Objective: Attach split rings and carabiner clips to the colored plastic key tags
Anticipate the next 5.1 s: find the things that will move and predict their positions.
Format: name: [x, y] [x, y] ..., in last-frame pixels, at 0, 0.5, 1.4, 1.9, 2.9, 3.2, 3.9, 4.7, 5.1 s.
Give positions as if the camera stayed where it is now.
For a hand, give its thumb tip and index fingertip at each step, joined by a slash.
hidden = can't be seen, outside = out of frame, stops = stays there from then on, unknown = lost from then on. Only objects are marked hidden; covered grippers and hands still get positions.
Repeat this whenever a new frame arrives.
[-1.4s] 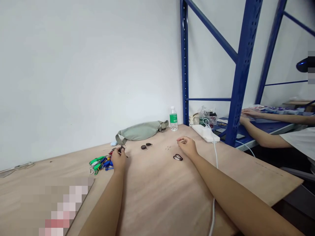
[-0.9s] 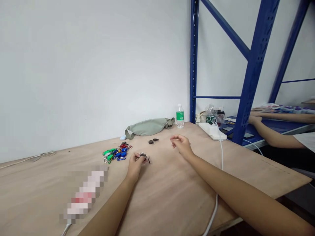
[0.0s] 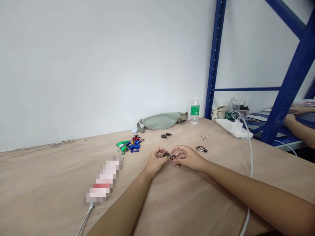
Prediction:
metal split ring: hidden [168, 168] [172, 166] [175, 165] hidden hidden hidden hidden hidden
left hand: [171, 158]/[167, 153] [176, 160]/[170, 156] [172, 155]/[169, 153] [175, 155]/[173, 153] [175, 159]/[178, 155] [174, 158]/[175, 156] [170, 157]/[172, 158] [169, 156]/[171, 156] [171, 158]/[173, 158]
right hand: [174, 162]/[172, 154] [177, 161]/[176, 159] [173, 159]/[172, 162] [174, 160]/[175, 162] [174, 154]/[176, 160] [174, 155]/[175, 160] [173, 160]/[171, 162] [176, 163]/[174, 165] [174, 160]/[174, 163]

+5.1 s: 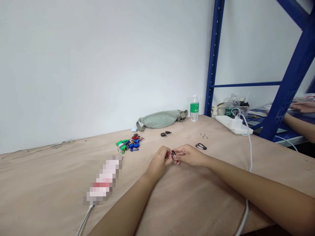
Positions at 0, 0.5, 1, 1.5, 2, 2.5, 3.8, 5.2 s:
black carabiner clip: [174, 154] [185, 143] [200, 146] [206, 150] stops
left hand: [170, 156]/[172, 156] [165, 153]/[166, 152] [163, 150]/[164, 151] [169, 153]/[170, 153] [160, 154]/[167, 150] [166, 159]/[172, 156] [169, 155]/[170, 155] [174, 161]/[172, 162]
right hand: [173, 158]/[172, 162] [186, 147]/[179, 142] [204, 148]/[199, 142] [171, 154]/[169, 154] [191, 139]/[188, 139] [173, 161]/[168, 159] [173, 158]/[173, 160] [179, 165]/[180, 164]

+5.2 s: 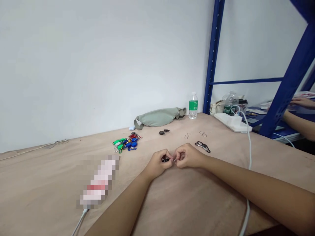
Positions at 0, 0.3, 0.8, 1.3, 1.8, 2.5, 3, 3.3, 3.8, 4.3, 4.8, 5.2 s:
black key tag: [165, 159] [166, 160] [167, 161] [169, 161] [165, 157] [165, 159] [167, 161] [165, 156] [161, 152] [159, 152] [159, 137] [160, 136]
metal split ring: [174, 160] [174, 159] [174, 157] [174, 155] [172, 156] [173, 154] [175, 149] [187, 136] hidden hidden hidden hidden
blue key tag: hidden hidden hidden hidden hidden hidden hidden hidden hidden [133, 142] [136, 148] [148, 148]
blue carabiner clip: hidden hidden hidden hidden hidden hidden hidden hidden hidden hidden [139, 151] [152, 154]
left hand: [173, 160]/[171, 162] [173, 162]/[171, 164] [174, 163]/[172, 164] [174, 161]/[174, 164] [171, 156]/[170, 159] [171, 157]/[171, 158] [173, 159]/[175, 162] [168, 156]/[170, 156] [155, 152]/[155, 147] [138, 151]/[135, 144] [138, 152]/[138, 149] [147, 147]/[147, 147]
right hand: [178, 164]/[179, 163] [178, 165]/[178, 164] [178, 165]/[172, 158] [172, 157]/[175, 155] [175, 157]/[172, 157] [173, 155]/[174, 154] [173, 148]/[177, 149] [190, 137]/[188, 138] [189, 136]/[185, 131] [161, 170]/[156, 156] [155, 146]/[156, 138] [154, 161]/[151, 147]

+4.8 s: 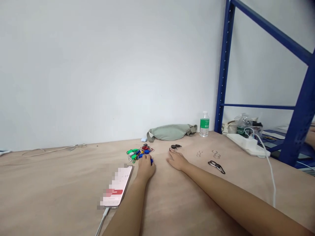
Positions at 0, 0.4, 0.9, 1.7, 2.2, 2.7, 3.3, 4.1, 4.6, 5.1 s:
blue key tag: [149, 159] [162, 160] [176, 165] [176, 162] [178, 167] [178, 168] [177, 166] [173, 167] [173, 163] hidden
blue carabiner clip: [152, 161] [166, 167] [179, 176] [183, 168] hidden hidden hidden [186, 168] [186, 166] [182, 162]
left hand: [151, 162]/[151, 159] [161, 158]/[161, 158] [176, 165]/[173, 163] [181, 169]/[174, 159] [181, 171]/[180, 166] [179, 170]/[181, 169] [180, 169]/[178, 168] [176, 170]/[175, 163] [182, 165]/[178, 162] [184, 166]/[182, 163]
right hand: [167, 159]/[168, 151] [167, 174]/[165, 159] [178, 175]/[178, 161] [179, 168]/[180, 164] [181, 165]/[180, 169] [182, 165]/[181, 169] [181, 165]/[180, 166] [182, 160]/[182, 162] [184, 156]/[184, 159] [184, 158]/[182, 157]

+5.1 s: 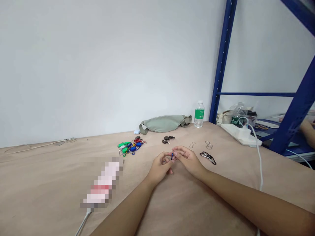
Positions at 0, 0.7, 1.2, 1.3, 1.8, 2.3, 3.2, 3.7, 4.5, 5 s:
blue carabiner clip: [172, 156] [171, 157] [171, 155] [171, 155] [172, 158] [171, 160] [171, 157] [170, 157] [173, 159] [191, 157]
left hand: [175, 160]/[173, 157] [173, 161]/[174, 158] [173, 159]/[174, 155] [173, 158]/[173, 155] [172, 165]/[173, 152] [172, 164]/[175, 158] [174, 161]/[173, 154] [174, 161]/[172, 153] [175, 163]/[174, 152] [161, 161]/[162, 152]
right hand: [174, 152]/[173, 151] [173, 157]/[175, 155] [173, 158]/[173, 155] [173, 158]/[173, 156] [174, 158]/[172, 155] [175, 157]/[175, 156] [175, 158]/[176, 160] [180, 154]/[178, 154] [175, 161]/[172, 156] [194, 155]/[190, 156]

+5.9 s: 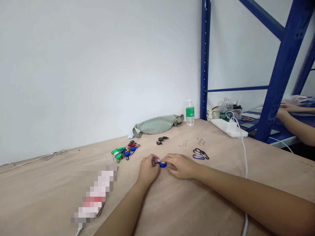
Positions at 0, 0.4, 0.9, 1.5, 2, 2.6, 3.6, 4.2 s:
blue key tag: [162, 165] [168, 164] [171, 165] [172, 161] stops
left hand: [156, 165]/[159, 160] [160, 166]/[163, 159] [160, 166]/[163, 163] [165, 162]/[162, 164] [167, 165]/[163, 165] [165, 163]/[164, 164] [168, 165]/[166, 162] [162, 164]/[165, 163]
right hand: [170, 168]/[160, 163] [169, 167]/[164, 165] [173, 169]/[167, 165] [174, 165]/[169, 163] [169, 168]/[164, 166] [172, 164]/[169, 164] [168, 165]/[167, 165] [169, 166]/[167, 166]

